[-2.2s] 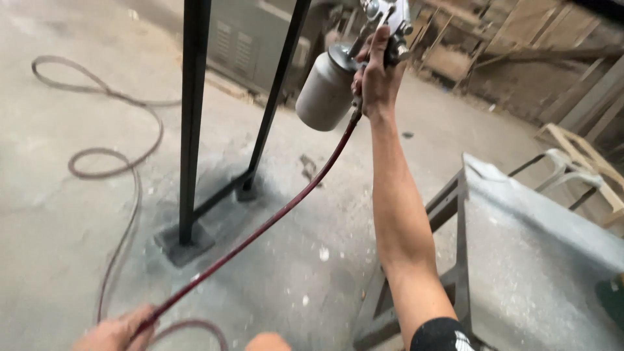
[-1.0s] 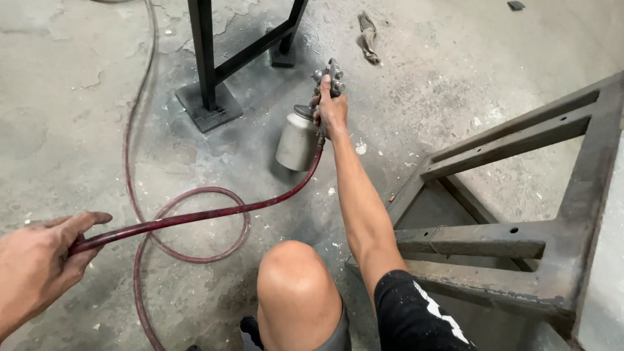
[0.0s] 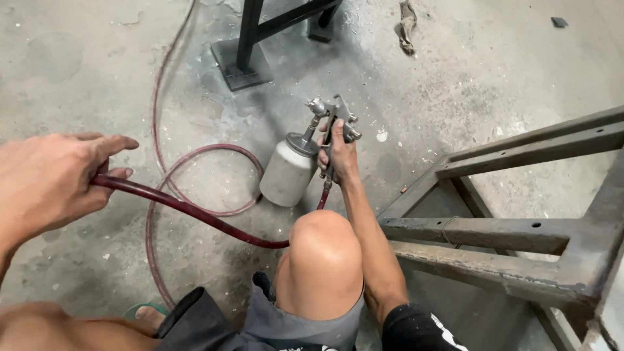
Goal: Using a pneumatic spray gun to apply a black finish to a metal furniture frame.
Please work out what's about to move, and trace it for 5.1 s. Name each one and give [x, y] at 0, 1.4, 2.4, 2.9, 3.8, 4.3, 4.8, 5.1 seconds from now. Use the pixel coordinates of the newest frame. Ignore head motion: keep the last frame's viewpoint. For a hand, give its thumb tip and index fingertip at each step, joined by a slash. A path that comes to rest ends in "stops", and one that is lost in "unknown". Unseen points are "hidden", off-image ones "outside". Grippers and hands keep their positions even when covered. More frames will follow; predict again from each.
metal spray gun with paint cup: [306, 148] hidden hidden [120, 9] hidden hidden hidden hidden

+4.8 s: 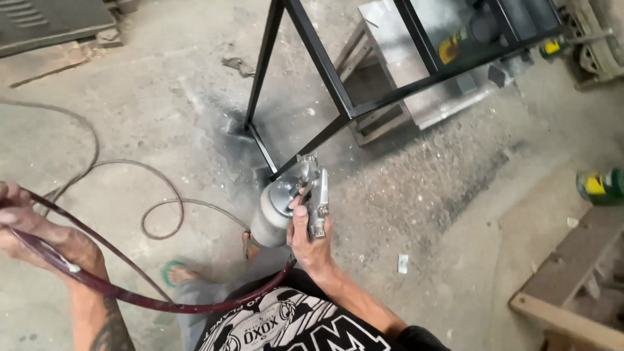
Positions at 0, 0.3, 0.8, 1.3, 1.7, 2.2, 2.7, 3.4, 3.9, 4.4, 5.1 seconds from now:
metal spray gun with paint cup: [293, 197] [245, 178] [144, 126] [122, 57] [181, 130] [130, 51] [194, 68] [229, 131] [228, 147] [199, 129] [202, 147]
long red air hose: [151, 303] [53, 241] outside outside [32, 106] [42, 54] [77, 63] [95, 110] [100, 127] [71, 135] [76, 147]
left hand: [1, 217]/[11, 187] outside outside outside outside/[13, 2] outside outside [30, 51]/[33, 45] [44, 78]/[46, 76] [23, 89]/[29, 85] [29, 88]/[38, 88]
right hand: [298, 210]/[294, 196] [252, 185]/[255, 175] [147, 115]/[172, 128] [109, 44]/[150, 64] [172, 121]/[208, 142] [118, 33]/[144, 65] [189, 54]/[198, 61] [224, 118]/[223, 130] [226, 139]/[227, 149] [208, 123]/[211, 130] [206, 143]/[208, 151]

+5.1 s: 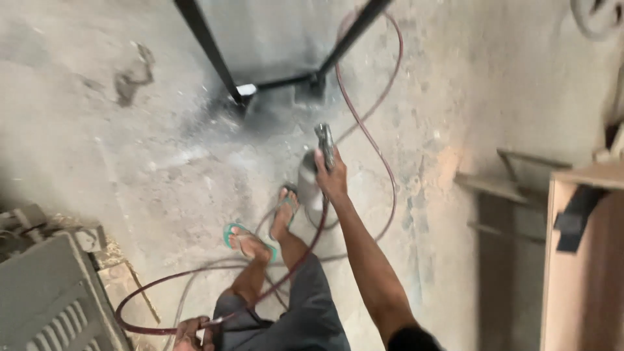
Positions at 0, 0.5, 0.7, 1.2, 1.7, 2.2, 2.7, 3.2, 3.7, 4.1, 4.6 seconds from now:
metal spray gun with paint cup: [318, 158] [379, 176] [444, 160] [384, 127] [305, 145] [292, 152] [309, 142] [310, 145] [331, 154] [347, 158] [315, 139]
long red air hose: [278, 284] [309, 264] [321, 256] [340, 265] [318, 258] [303, 254] [297, 247] [296, 253] [305, 255] [314, 266] [311, 253]
right hand: [319, 152]/[321, 151] [432, 207]/[382, 185] [518, 174]/[464, 74] [439, 109]/[391, 125] [310, 123]/[307, 139] [300, 136]/[297, 153] [301, 143]/[307, 142] [301, 145]/[308, 146] [327, 150]/[333, 152] [345, 158]/[350, 156] [309, 142]/[309, 142]

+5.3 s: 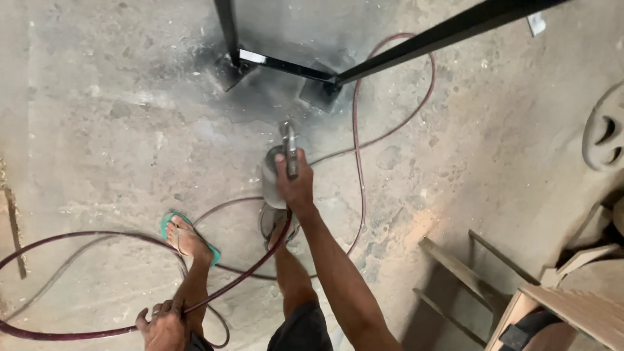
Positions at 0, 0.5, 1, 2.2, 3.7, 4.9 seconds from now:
metal spray gun with paint cup: [283, 161] [243, 169] [212, 160] hidden outside outside
long red air hose: [246, 273] [233, 280] [206, 287] outside outside outside
left hand: [184, 317]/[182, 300] [177, 324]/[177, 315] [151, 322]/[144, 313] outside outside outside
right hand: [278, 155]/[282, 156] [231, 167]/[243, 160] [199, 167]/[219, 166] unknown

